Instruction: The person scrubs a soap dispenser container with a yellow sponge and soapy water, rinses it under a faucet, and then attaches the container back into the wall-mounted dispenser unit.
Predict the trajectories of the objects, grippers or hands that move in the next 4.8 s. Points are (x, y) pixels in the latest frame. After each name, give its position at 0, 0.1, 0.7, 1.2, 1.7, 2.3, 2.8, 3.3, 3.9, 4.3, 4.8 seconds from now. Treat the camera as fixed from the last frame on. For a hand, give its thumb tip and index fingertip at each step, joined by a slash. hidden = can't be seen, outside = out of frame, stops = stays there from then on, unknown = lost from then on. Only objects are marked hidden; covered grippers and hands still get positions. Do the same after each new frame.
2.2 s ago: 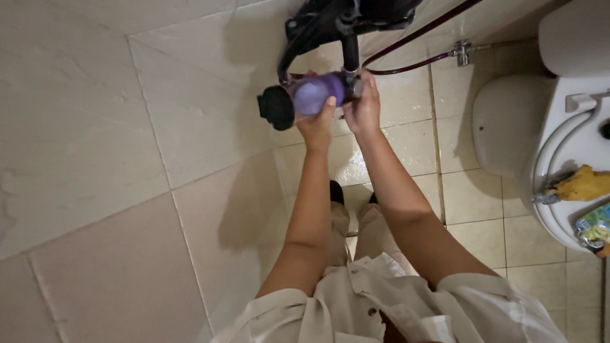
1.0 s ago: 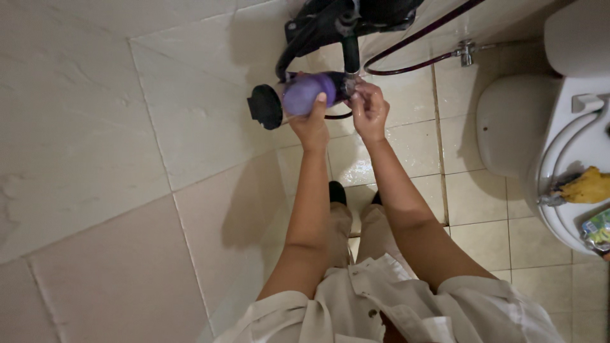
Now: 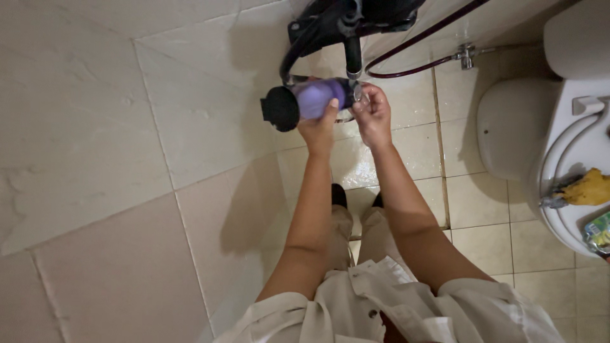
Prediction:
soap dispenser with purple liquid: (312, 100) (315, 101) (343, 106) (348, 106) (357, 95) (344, 91) (356, 97) (381, 78) (390, 73) (380, 86) (403, 94)
left hand: (335, 100)/(314, 85) (338, 100)/(316, 83) (362, 113)/(343, 94) (364, 117)/(341, 98) (371, 110)/(349, 74) (357, 101)/(334, 73) (363, 106)/(355, 79) (338, 101)/(341, 86) (346, 107)/(345, 90) (359, 98)/(360, 74) (390, 111)/(388, 81)
right hand: (356, 101)/(361, 94) (358, 101)/(362, 99) (368, 116)/(373, 107) (358, 123)/(363, 116) (365, 108)/(362, 106) (342, 133)/(355, 127) (344, 135)/(343, 104) (352, 92)/(372, 79) (365, 86)/(379, 79) (351, 110)/(372, 91) (378, 124)/(401, 102)

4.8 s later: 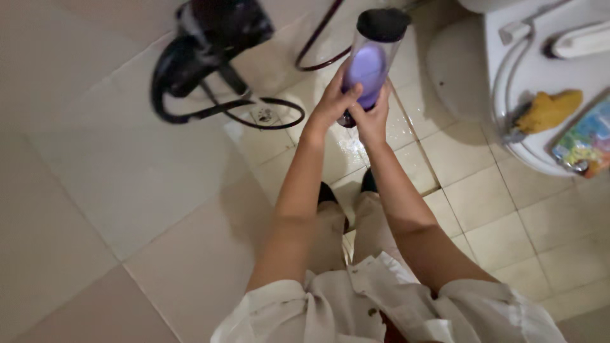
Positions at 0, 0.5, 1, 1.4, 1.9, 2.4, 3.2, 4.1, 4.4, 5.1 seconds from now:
soap dispenser with purple liquid: (369, 67) (412, 74) (443, 44) (454, 21) outside (439, 6) (433, 20) (429, 19) (423, 28) (424, 28)
yellow and gray scrubbing sponge cloth: (543, 113) (543, 113) (543, 113) outside hidden outside outside outside outside outside
left hand: (359, 86)/(355, 57) (418, 102)/(408, 67) (454, 65)/(447, 44) (464, 40)/(464, 24) (477, 15)/outside (487, 17)/outside (478, 31)/(422, 6) (475, 31)/(424, 7) (465, 26)/(424, 7) (480, 38)/(414, 14)
right hand: (349, 101)/(369, 75) (453, 102)/(450, 74) (468, 137)/(478, 110) (485, 128)/(502, 108) (485, 125)/(526, 120) (491, 116)/(508, 101) (477, 132)/(492, 115) (479, 132)/(490, 116) (456, 143)/(462, 135) (495, 126)/(494, 125)

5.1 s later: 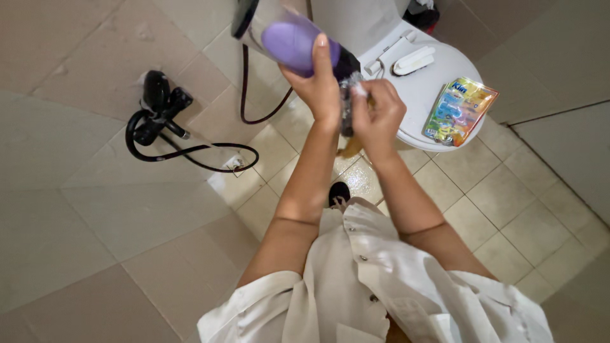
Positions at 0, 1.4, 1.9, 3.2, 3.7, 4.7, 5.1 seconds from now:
soap dispenser with purple liquid: (292, 46) (286, 44) (291, 55) (287, 54) (295, 45) (341, 48) (320, 39)
yellow and gray scrubbing sponge cloth: (349, 116) (346, 120) (346, 126) (341, 141) (341, 139) (350, 136) (347, 125)
left hand: (321, 40)/(288, 41) (320, 41)/(283, 41) (318, 50)/(285, 54) (308, 52)/(287, 51) (320, 50)/(292, 41) (350, 75)/(319, 24) (346, 57)/(313, 21)
right hand: (359, 92)/(360, 92) (357, 87)/(355, 88) (356, 93)/(360, 95) (340, 102)/(344, 101) (342, 105)/(363, 98) (381, 78)/(362, 64) (373, 75)/(371, 65)

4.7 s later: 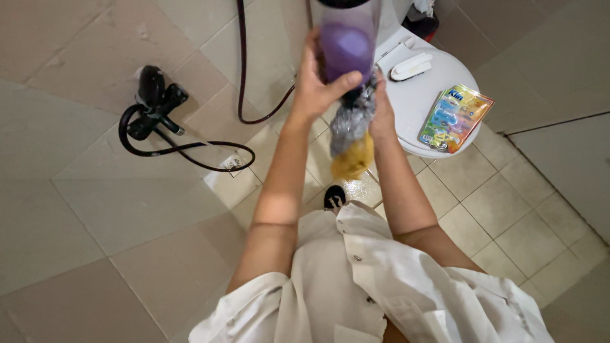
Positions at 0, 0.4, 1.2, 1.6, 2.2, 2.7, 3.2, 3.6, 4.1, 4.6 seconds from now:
soap dispenser with purple liquid: (347, 48) (326, 38) (325, 44) (310, 43) (304, 46) (307, 47) (311, 52) (311, 52) (344, 65) (355, 79)
yellow and gray scrubbing sponge cloth: (352, 136) (349, 125) (361, 105) (355, 103) (350, 118) (350, 128) (350, 126) (351, 130) (389, 112) (414, 114)
left hand: (355, 75)/(326, 23) (351, 57)/(319, 20) (355, 56)/(308, 32) (343, 53)/(299, 35) (334, 57)/(298, 39) (335, 59)/(301, 39) (339, 63)/(310, 44) (339, 67)/(314, 46) (359, 91)/(355, 64) (361, 103)/(356, 75)
right hand: (385, 80)/(366, 66) (377, 77)/(376, 67) (367, 88)/(365, 74) (360, 97)/(359, 85) (368, 100)/(366, 93) (370, 100)/(368, 96) (372, 100)/(373, 97) (375, 96)/(376, 94) (413, 87)/(412, 86) (441, 105)/(447, 105)

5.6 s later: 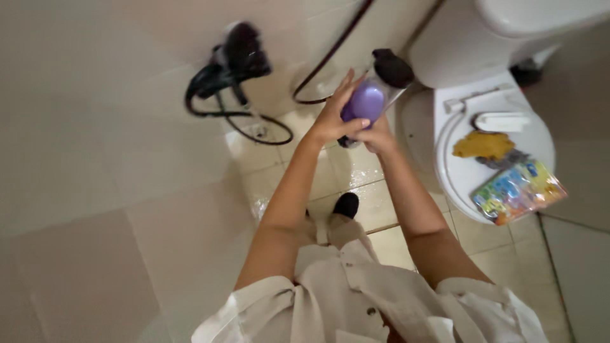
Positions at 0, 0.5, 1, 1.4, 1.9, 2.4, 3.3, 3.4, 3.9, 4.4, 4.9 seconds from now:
soap dispenser with purple liquid: (370, 98) (336, 85) (336, 81) (340, 86) (333, 88) (344, 88) (340, 90) (343, 90) (343, 93) (342, 92) (337, 89)
left hand: (364, 123)/(359, 81) (305, 111)/(305, 111) (309, 113)/(308, 112) (309, 110)/(306, 105) (301, 113)/(296, 105) (301, 108)/(308, 99) (315, 111)/(305, 107) (315, 110)/(305, 105) (309, 107)/(312, 111) (304, 111)/(309, 111) (309, 120)/(315, 119)
right hand: (352, 132)/(355, 101) (312, 99)/(330, 86) (310, 88)/(323, 82) (313, 94)/(319, 88) (310, 104)/(315, 89) (322, 102)/(329, 86) (314, 100)/(319, 93) (317, 97)/(323, 91) (319, 101)/(328, 95) (318, 100)/(326, 94) (311, 96)/(321, 90)

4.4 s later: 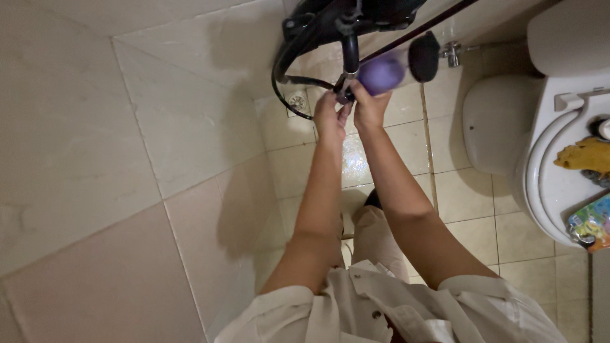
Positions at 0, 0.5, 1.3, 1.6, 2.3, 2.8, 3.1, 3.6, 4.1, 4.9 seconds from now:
soap dispenser with purple liquid: (385, 72) (380, 69) (393, 66) (380, 73) (349, 91) (330, 98) (329, 98) (336, 109) (337, 95) (358, 100)
left hand: (331, 91)/(336, 91) (335, 100)/(340, 98) (340, 87)/(359, 100) (340, 85)/(353, 104) (335, 93)/(334, 81) (314, 100)/(328, 94) (320, 100)/(328, 95) (315, 100)/(333, 95) (314, 85)/(335, 85) (357, 81)/(361, 72)
right hand: (355, 82)/(365, 73) (347, 77)/(359, 69) (365, 75)/(376, 66) (355, 89)/(363, 74) (347, 103)/(355, 79) (349, 75)/(339, 72) (324, 99)/(352, 74) (326, 85)/(325, 81) (358, 90)/(358, 72) (380, 102)/(352, 88)

